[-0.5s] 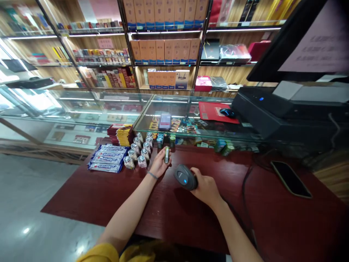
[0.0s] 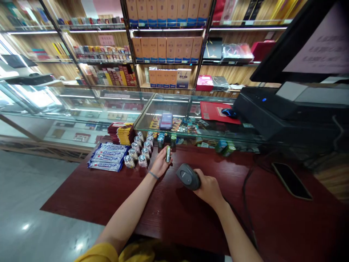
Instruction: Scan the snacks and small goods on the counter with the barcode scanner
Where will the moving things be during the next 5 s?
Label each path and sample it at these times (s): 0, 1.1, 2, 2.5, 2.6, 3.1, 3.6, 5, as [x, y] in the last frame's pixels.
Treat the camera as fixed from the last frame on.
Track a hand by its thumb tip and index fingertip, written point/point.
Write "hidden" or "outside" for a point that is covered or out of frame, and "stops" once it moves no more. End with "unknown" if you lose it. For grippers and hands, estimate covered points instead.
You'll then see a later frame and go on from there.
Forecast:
gray handheld barcode scanner: [188, 177] [197, 172] [211, 166] [258, 165] [265, 167] [269, 170] [267, 169] [187, 181]
small green mint tin: [168, 154] [173, 142] stops
small green mint tin: hidden hidden hidden [226, 146] [226, 146] [233, 150] [230, 154] [167, 152]
left hand: [166, 150]/[168, 147] [172, 145]/[171, 140] [178, 148]/[175, 141] [216, 154]/[216, 145] [222, 155]/[223, 146] [230, 157]/[234, 148] [232, 156]/[228, 150] [165, 148]/[167, 145]
right hand: [195, 183]/[193, 173] [201, 179]/[202, 170] [213, 173]/[216, 166] [251, 171]/[259, 166] [256, 171]/[267, 167] [260, 172]/[271, 168] [257, 172]/[268, 169] [193, 186]/[191, 178]

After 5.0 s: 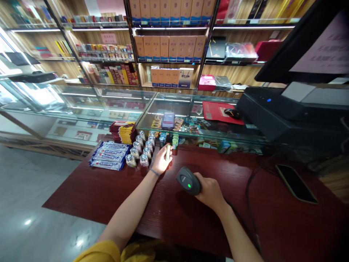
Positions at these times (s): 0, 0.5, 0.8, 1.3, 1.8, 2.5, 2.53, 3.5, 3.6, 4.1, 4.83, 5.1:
gray handheld barcode scanner: [189, 181] [193, 176] [196, 174] [197, 173] [198, 173] [252, 164] [255, 166] [265, 167] [259, 166] [228, 164] [187, 175] [187, 175]
small green mint tin: [168, 152] [173, 149] [175, 148] stops
small blue mint tin: hidden hidden hidden hidden hidden [231, 146] [231, 146] [224, 148] [220, 148] [185, 155] [165, 153] [165, 153]
left hand: [167, 147]/[169, 145] [174, 152]/[171, 147] [174, 151]/[173, 145] [173, 147]/[172, 143] [174, 149]/[172, 143] [213, 152]/[212, 145] [215, 152]/[214, 145] [225, 152]/[223, 145] [221, 152]/[219, 144] [184, 153]/[182, 144] [165, 151]/[164, 144] [165, 151]/[164, 144]
right hand: [195, 187]/[193, 179] [198, 183]/[198, 173] [202, 181]/[201, 172] [202, 181]/[202, 172] [203, 180]/[202, 171] [248, 171]/[253, 169] [251, 171]/[256, 170] [260, 174]/[263, 172] [254, 173]/[257, 172] [226, 171]/[227, 167] [190, 181]/[190, 174] [189, 182]/[190, 175]

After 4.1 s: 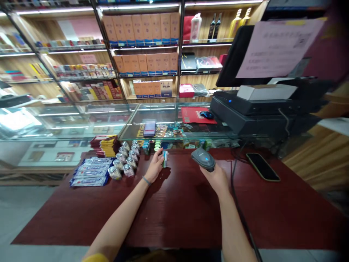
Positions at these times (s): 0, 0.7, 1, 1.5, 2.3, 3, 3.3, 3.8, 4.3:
gray handheld barcode scanner: [203, 159] [169, 176] [169, 176] [171, 174] [172, 175] [176, 171] [186, 165] [213, 157] [232, 157]
small blue mint tin: [165, 158] [148, 160] [148, 160] [144, 154] [145, 151] stops
left hand: [164, 157]/[163, 148] [147, 157]/[147, 151] [147, 157]/[147, 152] [147, 158]/[143, 150] [146, 155]/[144, 147] [148, 155]/[143, 145] [155, 156]/[154, 149] [193, 152]/[195, 144] [209, 149]/[210, 139]
right hand: [201, 166]/[203, 163] [172, 182]/[172, 175] [171, 183]/[171, 176] [172, 182]/[172, 174] [174, 182]/[173, 173] [179, 179]/[177, 170] [188, 172]/[187, 164] [211, 164]/[214, 157] [227, 162]/[231, 162]

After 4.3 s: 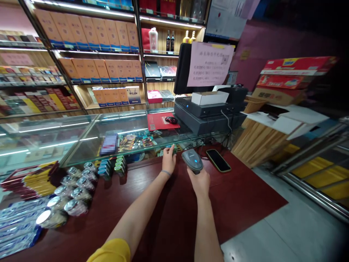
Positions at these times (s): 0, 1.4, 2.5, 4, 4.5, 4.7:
gray handheld barcode scanner: [193, 160] [163, 170] [134, 204] [143, 190] [143, 190] [145, 187]
small green mint tin: [174, 150] [123, 180] [111, 184] [117, 174] stops
left hand: [174, 155]/[174, 145] [121, 177]/[122, 169] [107, 179]/[110, 173] [118, 178]/[116, 172] [118, 179]/[112, 169] [116, 180]/[108, 171]
right hand: [189, 166]/[193, 165] [162, 179]/[165, 172] [141, 207]/[137, 199] [146, 196]/[145, 188] [147, 195]/[145, 188] [148, 193]/[148, 185]

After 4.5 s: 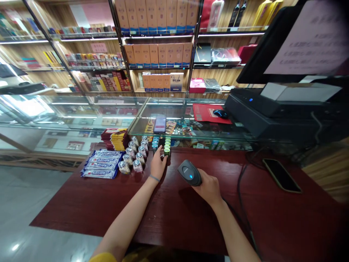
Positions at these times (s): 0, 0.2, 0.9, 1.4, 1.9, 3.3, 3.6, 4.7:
gray handheld barcode scanner: [190, 173] [192, 171] [228, 161] [247, 162] [246, 163] [187, 174] [179, 182] [184, 179]
small blue mint tin: hidden hidden hidden [215, 145] [216, 144] [159, 159] [159, 159] [154, 155]
left hand: [166, 156]/[162, 146] [167, 156]/[162, 147] [202, 150]/[197, 141] [216, 149]/[215, 140] [216, 148]/[217, 142] [158, 157]/[157, 149] [158, 157]/[157, 149] [156, 158]/[154, 152]
right hand: [193, 179]/[192, 172] [195, 178]/[195, 171] [226, 168]/[229, 163] [243, 170]/[248, 166] [243, 170]/[246, 166] [189, 181]/[191, 172] [185, 188]/[182, 177] [187, 185]/[186, 177]

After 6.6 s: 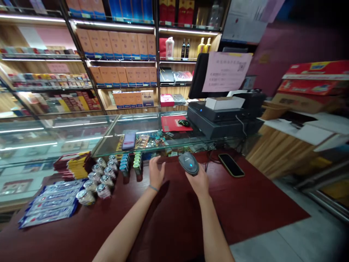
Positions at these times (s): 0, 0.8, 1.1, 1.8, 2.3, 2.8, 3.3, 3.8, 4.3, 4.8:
gray handheld barcode scanner: [189, 163] [204, 162] [204, 162] [184, 165] [158, 186] [153, 193] [155, 190] [158, 187] stops
small green mint tin: [173, 154] [179, 150] [178, 151] [142, 174] [125, 177] [127, 176] [128, 175] [135, 173] stops
left hand: [164, 163]/[160, 157] [188, 150]/[182, 148] [187, 150]/[182, 149] [143, 172]/[143, 166] [125, 176]/[128, 171] [126, 176]/[129, 170] [132, 179]/[126, 170] [137, 178]/[137, 171] [137, 177]/[135, 170] [137, 177]/[134, 169]
right hand: [188, 169]/[190, 166] [202, 167]/[205, 164] [202, 168]/[205, 164] [182, 172]/[186, 168] [162, 190]/[160, 185] [159, 195]/[155, 189] [160, 193]/[157, 186] [163, 190]/[160, 184] stops

